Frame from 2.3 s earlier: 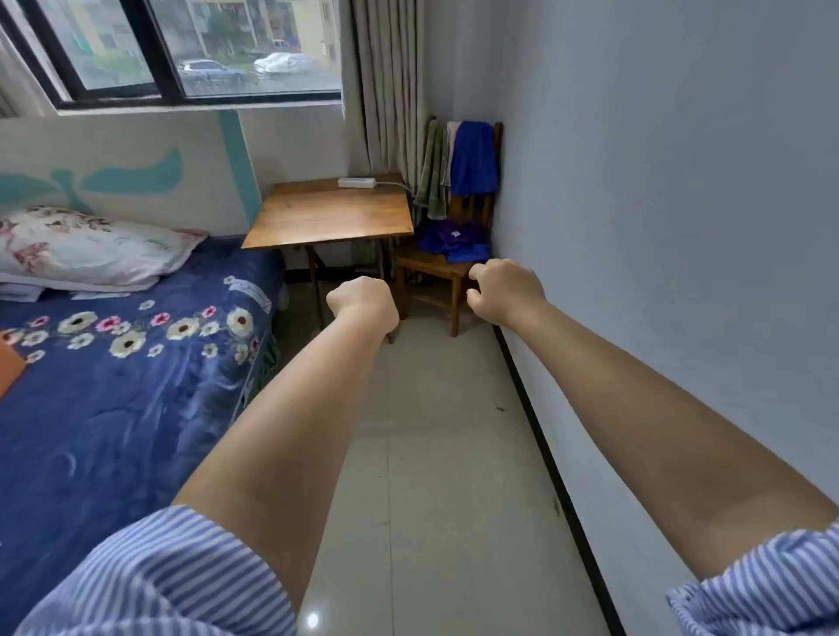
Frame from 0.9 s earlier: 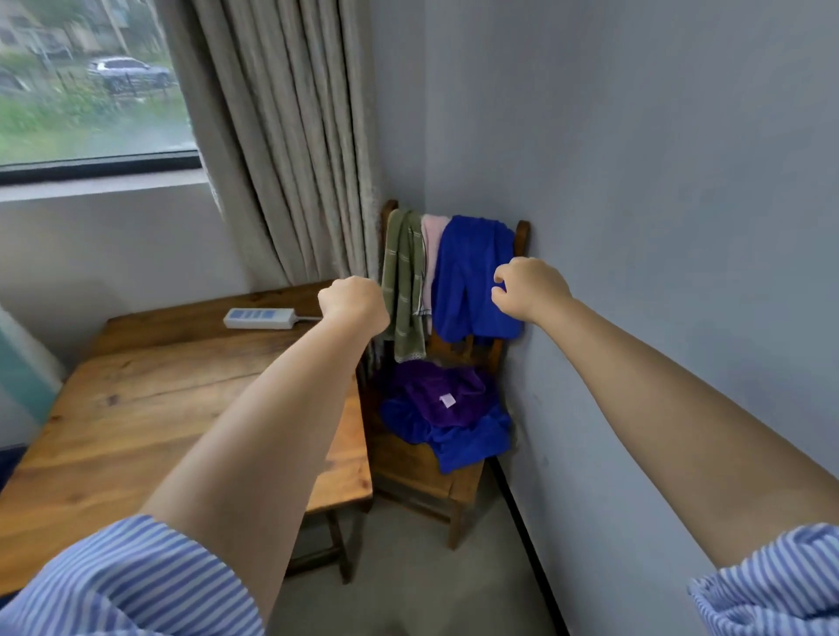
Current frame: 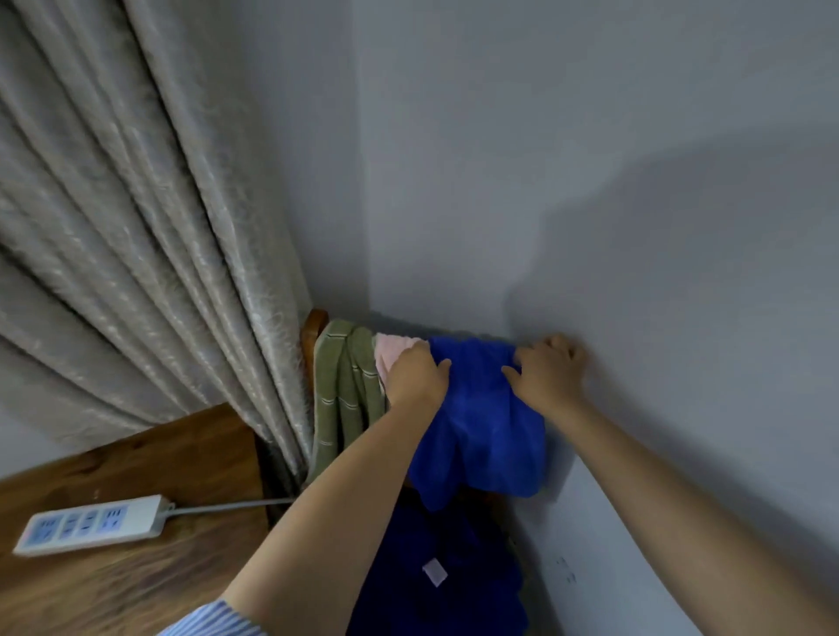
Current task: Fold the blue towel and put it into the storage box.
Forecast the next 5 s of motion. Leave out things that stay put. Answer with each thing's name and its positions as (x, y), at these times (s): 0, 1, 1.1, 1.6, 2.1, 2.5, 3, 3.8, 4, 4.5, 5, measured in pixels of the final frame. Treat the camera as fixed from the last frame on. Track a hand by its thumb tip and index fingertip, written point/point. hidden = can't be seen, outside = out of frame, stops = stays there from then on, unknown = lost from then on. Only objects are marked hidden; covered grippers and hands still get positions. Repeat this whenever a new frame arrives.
blue towel: (480, 407) (472, 324) (396, 337) hidden outside hidden outside outside outside outside outside
left hand: (443, 353)/(424, 350) (327, 207)/(338, 224) (182, 234)/(197, 261) unknown
right hand: (506, 360)/(519, 367) (471, 143)/(455, 163) (367, 141)/(355, 177) unknown

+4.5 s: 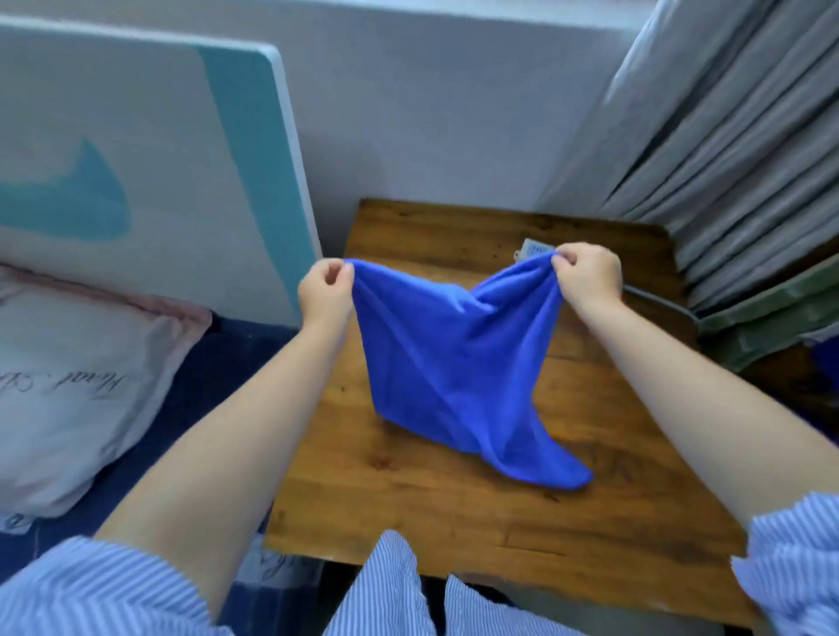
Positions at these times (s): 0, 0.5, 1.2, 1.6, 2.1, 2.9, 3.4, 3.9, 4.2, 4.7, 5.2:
blue towel: (456, 367) (472, 130) (456, 415) (455, 460) (458, 454) (459, 438) (460, 435) (455, 436) (459, 426) (458, 402) (459, 403)
left hand: (344, 267)/(353, 271) (275, 87)/(284, 92) (331, 488)/(328, 505) (301, 555)/(304, 548) (376, 430)/(375, 415) (387, 338)/(388, 333) (393, 341)/(398, 343) (382, 329)/(390, 332) (383, 311)/(390, 314) (382, 290)/(380, 297) (385, 295)/(380, 301)
right hand: (560, 255)/(552, 265) (734, 44)/(717, 43) (576, 531)/(565, 534) (586, 607)/(588, 597) (562, 452)/(559, 451) (513, 340)/(509, 328) (503, 360)/(492, 353) (520, 367)/(516, 375) (547, 345)/(549, 351) (533, 303)/(530, 306) (545, 319)/(537, 321)

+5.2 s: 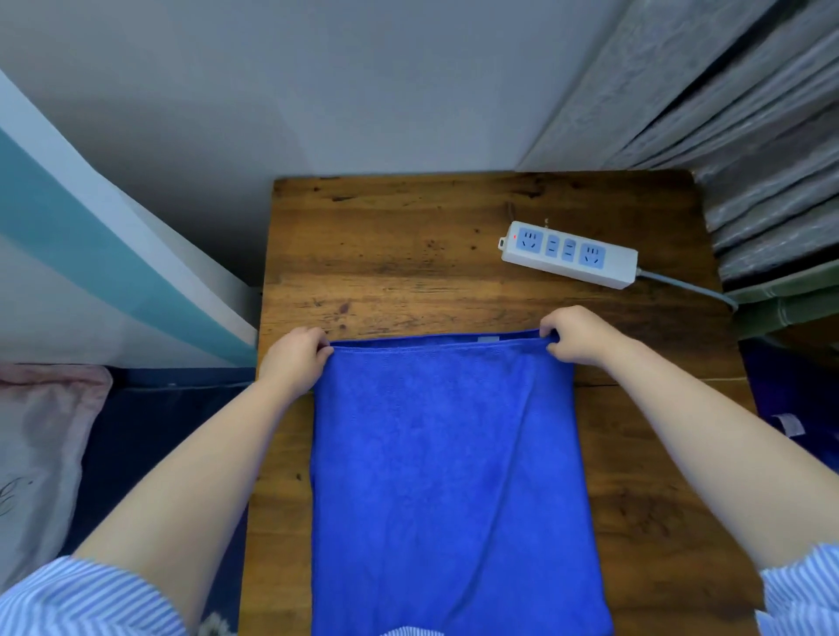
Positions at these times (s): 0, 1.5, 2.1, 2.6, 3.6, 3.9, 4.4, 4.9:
blue towel: (452, 483) (463, 525) (428, 471) (423, 345) (452, 273) (423, 411) (409, 517) (409, 516)
left hand: (329, 341)/(326, 346) (299, 386)/(296, 376) (147, 309)/(178, 300) outside/(4, 160) outside/(33, 76) (178, 416)/(215, 395) (236, 634)/(252, 612) (242, 566)/(239, 591)
right hand: (552, 346)/(541, 350) (593, 371)/(587, 368) (698, 304)/(702, 300) outside outside (659, 435)/(658, 430) outside (565, 601)/(584, 624)

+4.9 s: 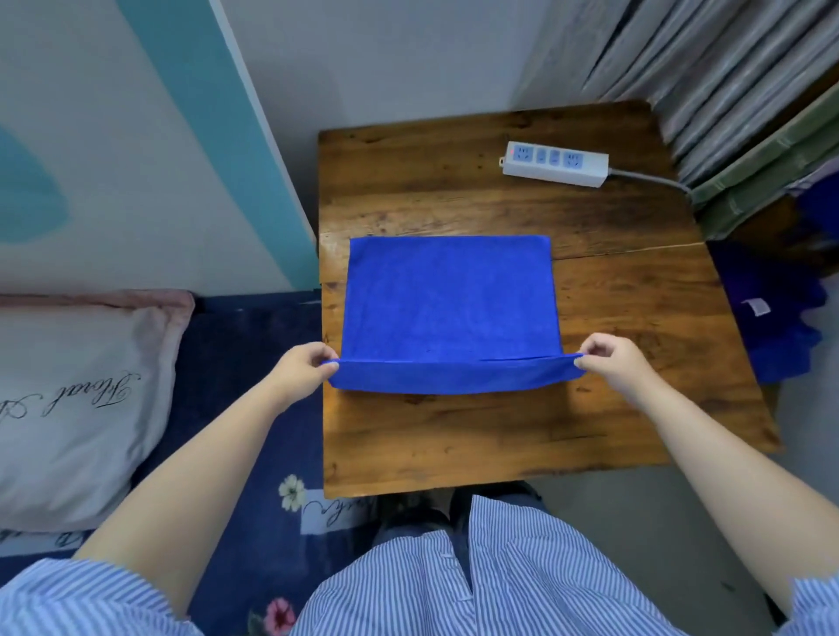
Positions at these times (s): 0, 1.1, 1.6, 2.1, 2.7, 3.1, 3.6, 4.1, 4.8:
blue towel: (452, 315) (454, 280) (450, 279) (450, 284) (451, 281) (451, 286) stops
left hand: (335, 362)/(338, 369) (355, 228)/(353, 236) (384, 263)/(378, 249) (396, 267)/(380, 247) (335, 318)/(344, 336) (368, 309)/(344, 299) (419, 318)/(399, 294) (463, 281)/(448, 259) (456, 283)/(445, 259)
right hand: (570, 367)/(584, 364) (542, 227)/(539, 230) (495, 249)/(494, 245) (497, 258)/(504, 239) (562, 304)/(565, 309) (514, 316)/(525, 296) (485, 339)/(491, 330) (536, 310)/(555, 298) (536, 284)/(537, 295)

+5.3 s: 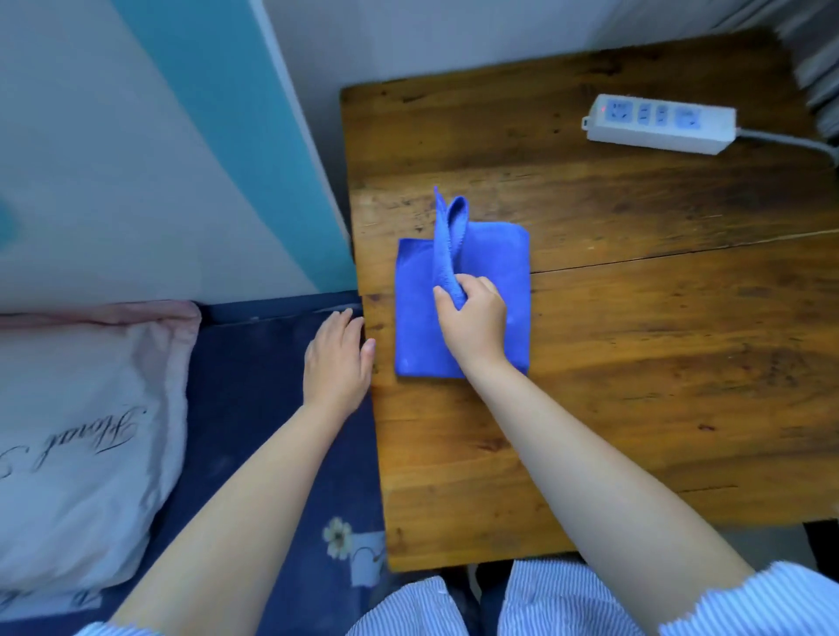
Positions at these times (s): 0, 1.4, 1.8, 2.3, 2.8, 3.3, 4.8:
blue towel: (465, 291) (463, 309) (463, 301) (461, 314) (464, 309) (469, 305) hidden
left hand: (367, 339)/(355, 316) (410, 353)/(399, 335) (447, 343)/(432, 308) (432, 348)/(418, 306) (463, 388)/(450, 360) (435, 386)/(437, 359) unknown
right hand: (440, 286)/(446, 284) (532, 409)/(506, 355) (471, 390)/(483, 369) (481, 284)/(480, 251) (521, 377)/(505, 364) (531, 357)/(512, 349) unknown

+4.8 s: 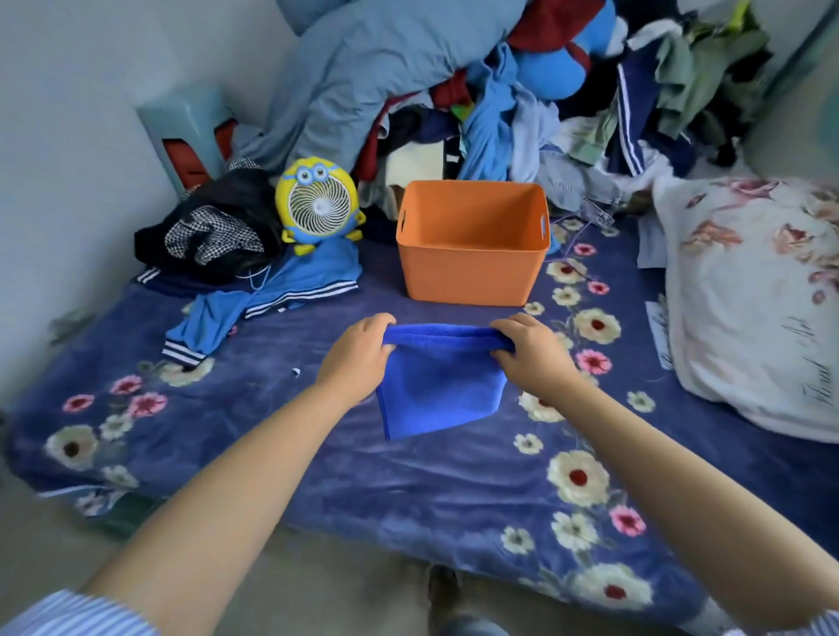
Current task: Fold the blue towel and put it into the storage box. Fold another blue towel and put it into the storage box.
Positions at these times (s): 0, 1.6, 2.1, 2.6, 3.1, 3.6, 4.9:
blue towel: (443, 378) (447, 270) (448, 260) (437, 265) (435, 260) (442, 205) hidden
left hand: (386, 338)/(387, 318) (418, 244)/(418, 250) (426, 240)/(424, 229) (408, 202)/(412, 201) (408, 210)/(414, 192) (432, 168)/(432, 162) unknown
right hand: (497, 346)/(487, 324) (467, 245)/(466, 248) (464, 249)/(463, 243) (437, 280)/(439, 254) (438, 269)/(442, 255) (479, 181)/(479, 185) unknown

